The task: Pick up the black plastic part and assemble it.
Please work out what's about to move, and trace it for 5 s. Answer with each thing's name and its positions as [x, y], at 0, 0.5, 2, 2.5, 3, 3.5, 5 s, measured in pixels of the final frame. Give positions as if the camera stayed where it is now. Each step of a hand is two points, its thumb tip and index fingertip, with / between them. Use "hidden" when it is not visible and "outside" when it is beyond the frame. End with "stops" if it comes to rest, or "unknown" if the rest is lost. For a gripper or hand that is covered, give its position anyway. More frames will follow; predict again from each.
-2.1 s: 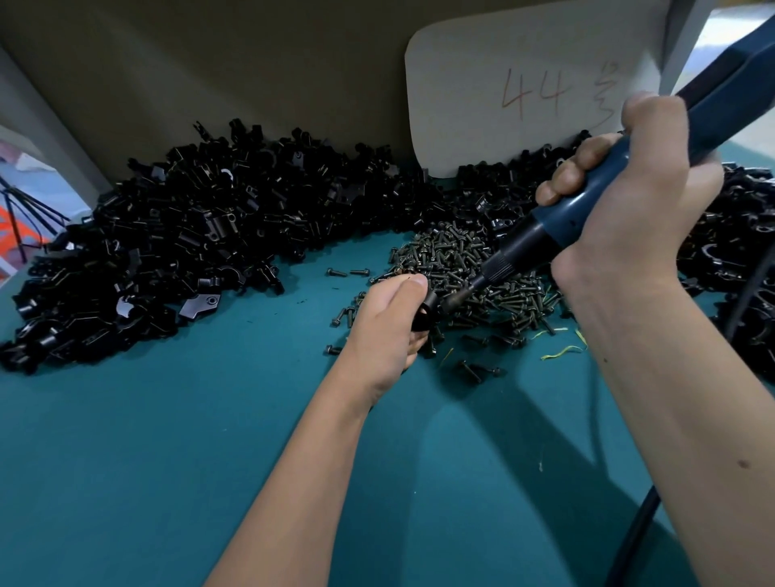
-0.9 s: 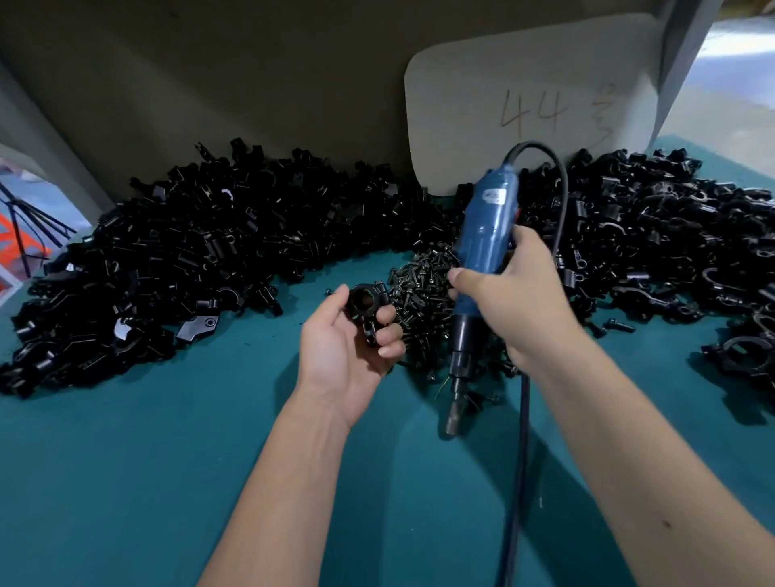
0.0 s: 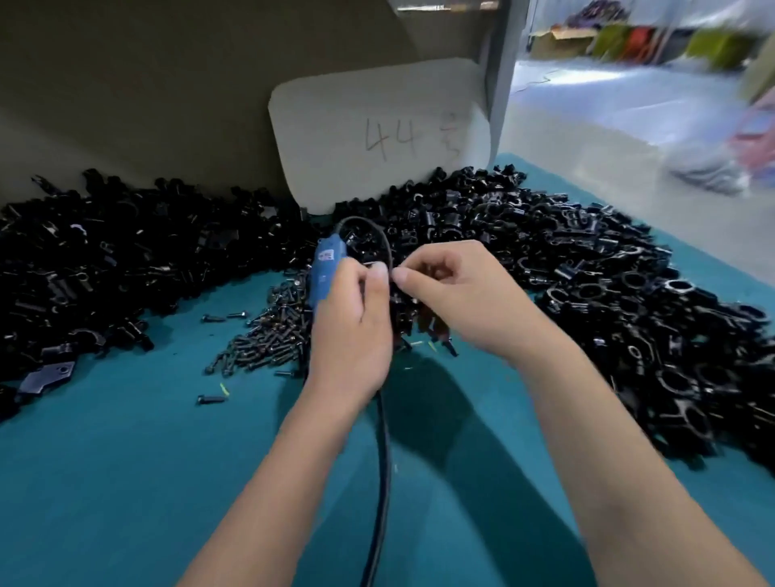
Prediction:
black plastic clamp half: hidden hidden [166, 328] [235, 298] [225, 310] [247, 307] [223, 318]
black plastic clamp half: hidden hidden [256, 298] [278, 256] [272, 275] [253, 285] [234, 300]
left hand: [378, 261]/[376, 299] [552, 327]/[539, 334] [169, 343]/[171, 340] [240, 315]/[220, 287] [232, 300]/[230, 280] [256, 308]/[248, 285] [219, 301]/[229, 296]
right hand: [394, 272]/[396, 292] [534, 280]/[517, 286] [264, 310]/[222, 298] [262, 265]/[256, 239] [261, 298]/[264, 253] [248, 285]/[256, 294] [263, 274]/[259, 263]

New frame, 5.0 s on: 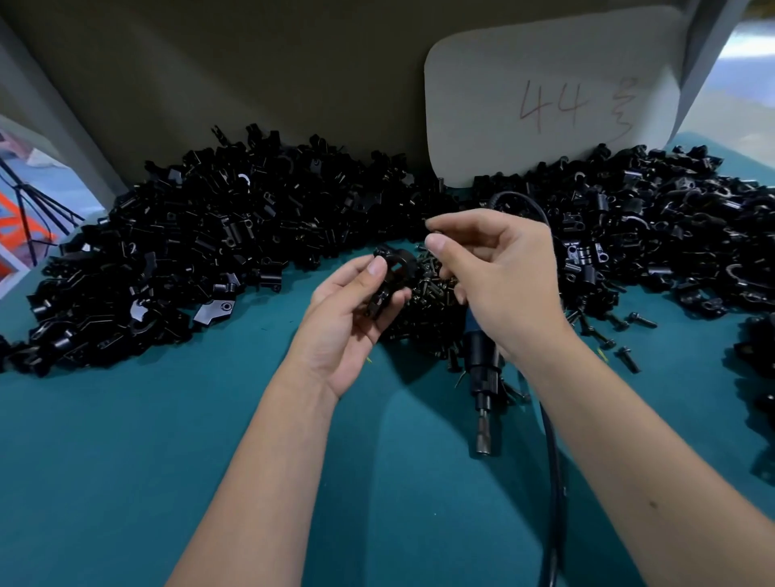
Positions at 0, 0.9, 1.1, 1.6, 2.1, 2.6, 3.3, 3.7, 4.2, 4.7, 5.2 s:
black plastic clamp half: [385, 283] [300, 257] [302, 258] [403, 274] [413, 271] [422, 272] [403, 265] [394, 266] [396, 265] [406, 273] [410, 272]
black plastic clamp half: [398, 265] [306, 236] [308, 237] [409, 257] [414, 255] [426, 253] [401, 251] [393, 251] [394, 251] [404, 257] [407, 257]
left hand: [383, 265]/[394, 260] [289, 241]/[301, 245] [290, 242]/[301, 245] [399, 268]/[394, 257] [420, 274]/[417, 262] [419, 265]/[414, 255] [420, 276]/[413, 259] [411, 270]/[408, 264] [418, 273]/[411, 261] [440, 284]/[412, 267] [441, 286]/[414, 268]
right hand: [430, 241]/[429, 229] [393, 324]/[399, 323] [388, 334]/[402, 330] [451, 213]/[452, 208] [425, 242]/[424, 251] [434, 215]/[449, 247] [421, 250]/[427, 245] [416, 241]/[408, 238] [411, 248]/[427, 250] [406, 249]/[414, 250] [411, 250]/[401, 240]

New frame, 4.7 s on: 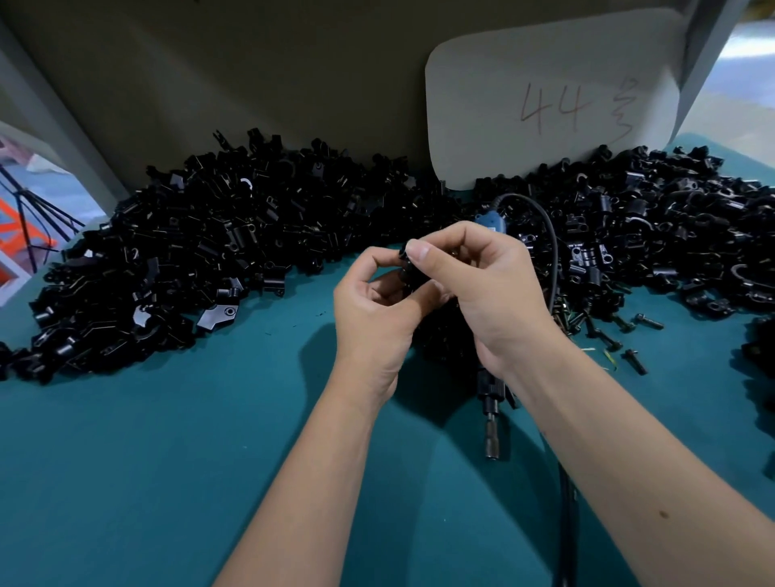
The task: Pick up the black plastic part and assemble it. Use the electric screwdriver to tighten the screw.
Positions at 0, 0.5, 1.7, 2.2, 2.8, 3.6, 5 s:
blue electric screwdriver: [489, 382] [489, 382] [489, 382] [483, 325] [547, 227] [643, 183] [619, 174]
black plastic clamp half: [412, 276] [415, 275] [404, 272] [386, 309] [406, 320] [453, 333] [456, 334]
black plastic clamp half: [409, 260] [412, 260] [402, 260] [388, 288] [415, 305] [462, 328] [464, 329]
left hand: [446, 287]/[417, 270] [446, 289]/[419, 271] [432, 282]/[415, 265] [383, 266]/[401, 287] [407, 284]/[405, 305] [459, 307]/[451, 320] [461, 311]/[457, 326]
right hand: [412, 252]/[420, 254] [417, 253]/[407, 243] [422, 248]/[431, 252] [461, 244]/[503, 255] [549, 159]/[537, 195] [654, 80]/[672, 104] [607, 101]/[631, 122]

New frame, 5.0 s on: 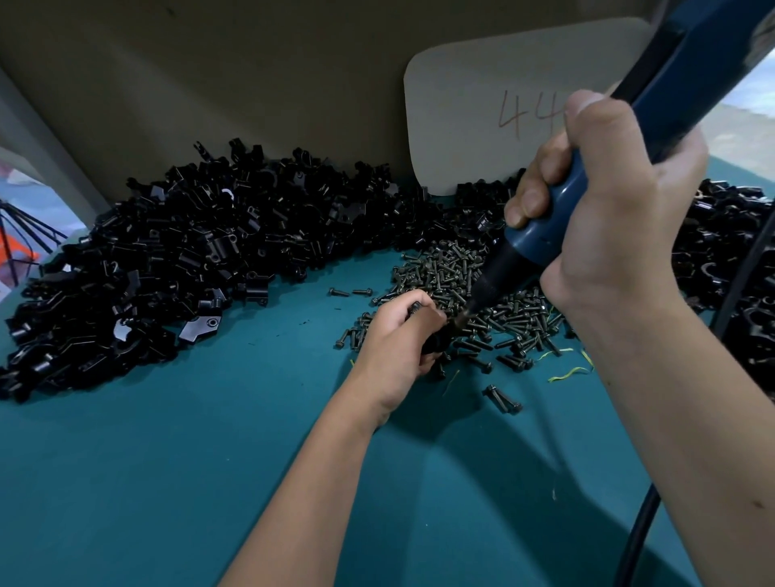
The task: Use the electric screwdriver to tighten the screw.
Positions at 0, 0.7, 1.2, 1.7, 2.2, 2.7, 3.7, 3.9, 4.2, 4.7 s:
blue electric screwdriver: [581, 182] [601, 175] [610, 210] [590, 259] [599, 238] [581, 251] [573, 255] [573, 253] [572, 252] [563, 251]
black plastic clamp half: [435, 339] [436, 341] [408, 317] [399, 316] [355, 308] [398, 320] [401, 321] [402, 321] [404, 321] [396, 322]
black plastic clamp half: [443, 334] [444, 335] [407, 308] [400, 306] [358, 298] [398, 310] [400, 311] [401, 312] [403, 311] [395, 312]
left hand: [440, 316]/[436, 331] [438, 318]/[433, 331] [423, 310]/[412, 330] [411, 302]/[389, 319] [379, 289]/[356, 313] [425, 320]/[394, 328] [422, 322]/[392, 330] [421, 322]/[394, 329] [425, 322]/[395, 329] [420, 324]/[391, 336]
right hand: [565, 113]/[588, 132] [563, 120]/[586, 136] [578, 174]/[599, 186] [571, 217]/[582, 232] [618, 168]/[613, 198] [597, 191]/[593, 213] [574, 207]/[581, 226] [574, 205]/[583, 224] [573, 203]/[581, 224] [571, 203]/[575, 221]

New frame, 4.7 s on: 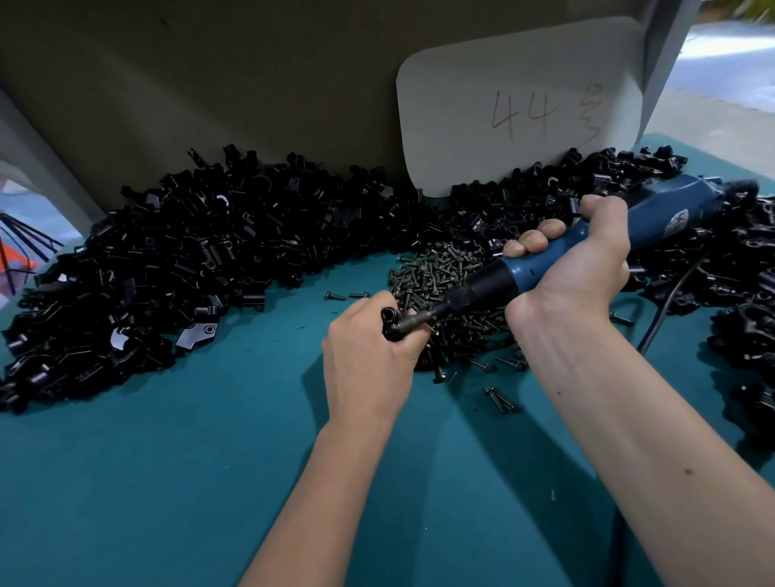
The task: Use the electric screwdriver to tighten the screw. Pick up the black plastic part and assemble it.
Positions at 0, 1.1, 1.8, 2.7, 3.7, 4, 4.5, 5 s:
blue electric screwdriver: [557, 252] [573, 234] [493, 272] [464, 338] stops
black plastic clamp half: [392, 326] [396, 320] [351, 312] [601, 286] hidden hidden hidden hidden
black plastic clamp half: [391, 316] [394, 311] [355, 294] [608, 276] hidden hidden hidden hidden
black clamp half with flat tab: [196, 335] [196, 335] [196, 335] [196, 335] [196, 335] [196, 335] [196, 335] [261, 324]
black plastic clamp half: hidden hidden hidden hidden hidden hidden [452, 253] [380, 296]
left hand: [416, 328]/[388, 340] [418, 320]/[388, 339] [329, 282]/[355, 300] [614, 243]/[608, 262] [681, 352]/[684, 340] [642, 313]/[662, 301] [357, 287]/[364, 284] [303, 321]/[295, 296]
right hand: [564, 203]/[568, 221] [569, 188]/[584, 202] [462, 261]/[493, 233] [606, 243]/[592, 271] [658, 297]/[641, 276] [663, 290]/[646, 283] [407, 260]/[429, 274] [351, 307]/[369, 304]

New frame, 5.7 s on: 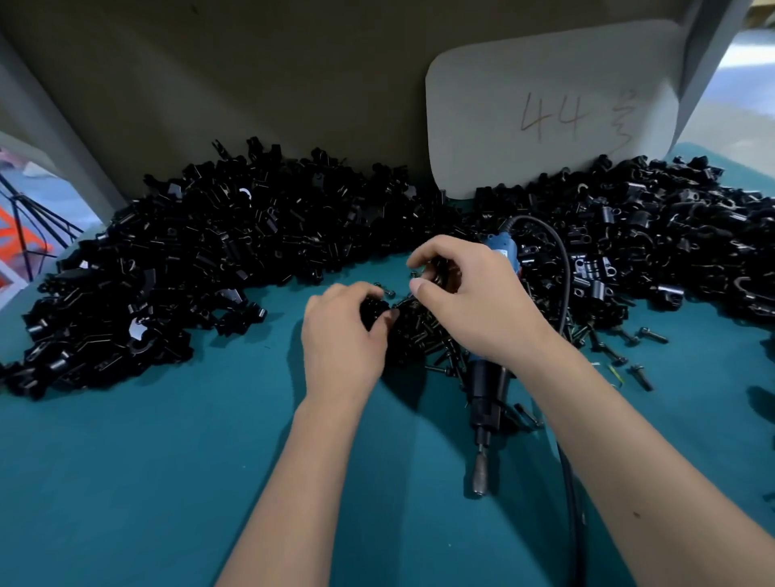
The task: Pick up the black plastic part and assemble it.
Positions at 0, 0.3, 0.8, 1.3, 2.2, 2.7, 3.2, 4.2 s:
black clamp half with flat tab: [374, 311] [351, 296] [389, 292] [412, 289] [415, 291] [407, 286] [415, 297] [360, 288]
black plastic clamp half: [441, 274] [426, 268] [453, 254] [451, 245] [478, 253] [443, 260] [431, 270] [363, 259]
left hand: [386, 306]/[383, 290] [369, 271]/[376, 298] [386, 305]/[409, 258] [427, 304]/[413, 247] [422, 291]/[412, 255] [417, 299]/[411, 258] [427, 299]/[417, 273] [356, 266]/[361, 264]
right hand: [416, 281]/[410, 268] [414, 285]/[422, 252] [441, 245]/[431, 235] [445, 261]/[436, 227] [477, 208]/[459, 230] [429, 269]/[427, 275] [414, 263]/[422, 310] [430, 359]/[435, 353]

